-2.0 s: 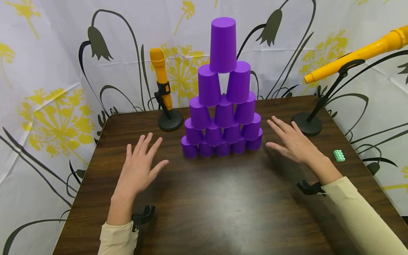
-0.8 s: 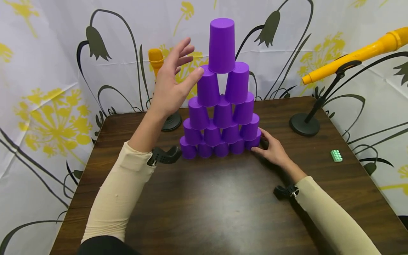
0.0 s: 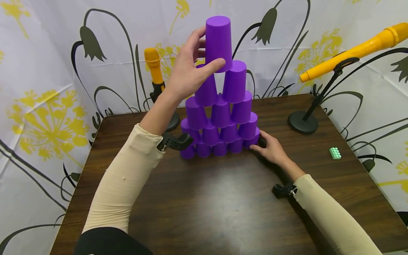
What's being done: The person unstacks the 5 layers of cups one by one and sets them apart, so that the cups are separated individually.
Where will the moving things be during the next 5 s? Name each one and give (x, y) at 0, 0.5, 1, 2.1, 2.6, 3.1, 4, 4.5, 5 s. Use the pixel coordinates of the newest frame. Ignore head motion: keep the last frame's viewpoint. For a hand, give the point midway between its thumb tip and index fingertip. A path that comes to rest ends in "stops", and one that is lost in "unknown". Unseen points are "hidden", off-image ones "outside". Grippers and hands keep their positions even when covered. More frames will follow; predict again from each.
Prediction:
purple plastic cup: (218, 44) (195, 35) (107, 130) (96, 159) stops
purple plastic cup: (206, 91) (206, 91) (206, 91) (206, 91) (206, 91) (206, 91) (184, 89) (117, 145) (118, 153)
left hand: (212, 46) (186, 42) (103, 128) (87, 159) (100, 117) (188, 86) (177, 89) (112, 140) (111, 149)

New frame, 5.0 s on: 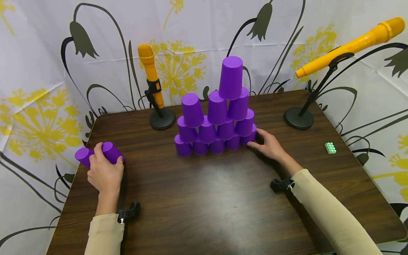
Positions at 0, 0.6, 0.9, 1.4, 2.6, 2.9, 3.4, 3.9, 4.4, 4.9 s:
purple plastic cup: (231, 78) (231, 78) (231, 78) (231, 78) (230, 77) (218, 75) (126, 129) (129, 153) stops
left hand: (105, 149) (101, 152) (97, 151) (109, 124) (226, 73) (209, 73) (118, 126) (121, 150) (118, 151) (116, 151)

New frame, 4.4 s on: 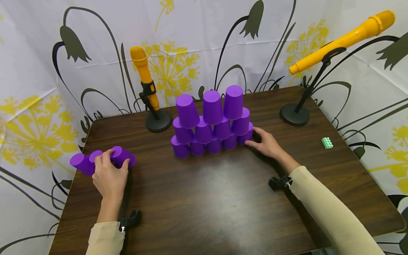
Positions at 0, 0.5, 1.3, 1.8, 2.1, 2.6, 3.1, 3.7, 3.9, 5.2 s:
purple plastic cup: (187, 111) (187, 111) (187, 111) (189, 110) (189, 111) (154, 117) (139, 149) (141, 153) stops
left hand: (114, 154) (112, 155) (163, 123) (178, 109) (178, 108) (143, 116) (130, 147) (132, 151) (132, 151) (184, 113)

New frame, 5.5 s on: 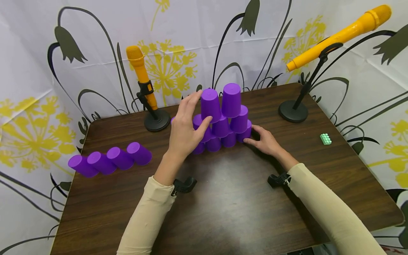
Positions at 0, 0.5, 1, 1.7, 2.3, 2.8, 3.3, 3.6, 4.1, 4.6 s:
purple plastic cup: (211, 106) (211, 106) (199, 102) (153, 139) (160, 149) (159, 148) (155, 145) stops
left hand: (199, 106) (204, 106) (187, 103) (145, 138) (153, 148) (149, 147) (151, 128) (187, 115) (225, 99) (227, 99)

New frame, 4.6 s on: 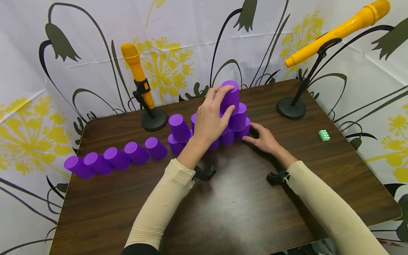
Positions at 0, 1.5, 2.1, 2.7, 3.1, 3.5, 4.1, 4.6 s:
purple plastic cup: (230, 98) (80, 172) (75, 184) (75, 184) (69, 183) stops
purple plastic cup: (179, 128) (179, 128) (179, 128) (179, 128) (179, 128) (179, 128) (179, 126) (162, 139)
left hand: (225, 97) (71, 169) (65, 183) (63, 182) (104, 154) (165, 134) (173, 125) (155, 138)

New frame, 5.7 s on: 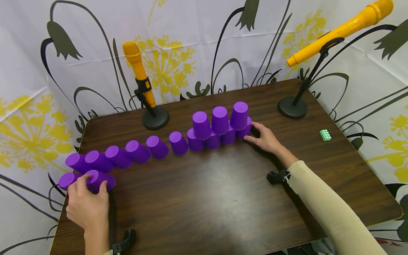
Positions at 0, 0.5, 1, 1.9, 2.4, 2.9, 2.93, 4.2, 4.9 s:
purple plastic cup: (201, 125) (201, 125) (201, 125) (201, 125) (201, 125) (183, 139) (179, 141) (120, 175) (109, 171)
left hand: (92, 178) (89, 177) (94, 168) (188, 125) (194, 124) (175, 138) (171, 140) (110, 172) (134, 158)

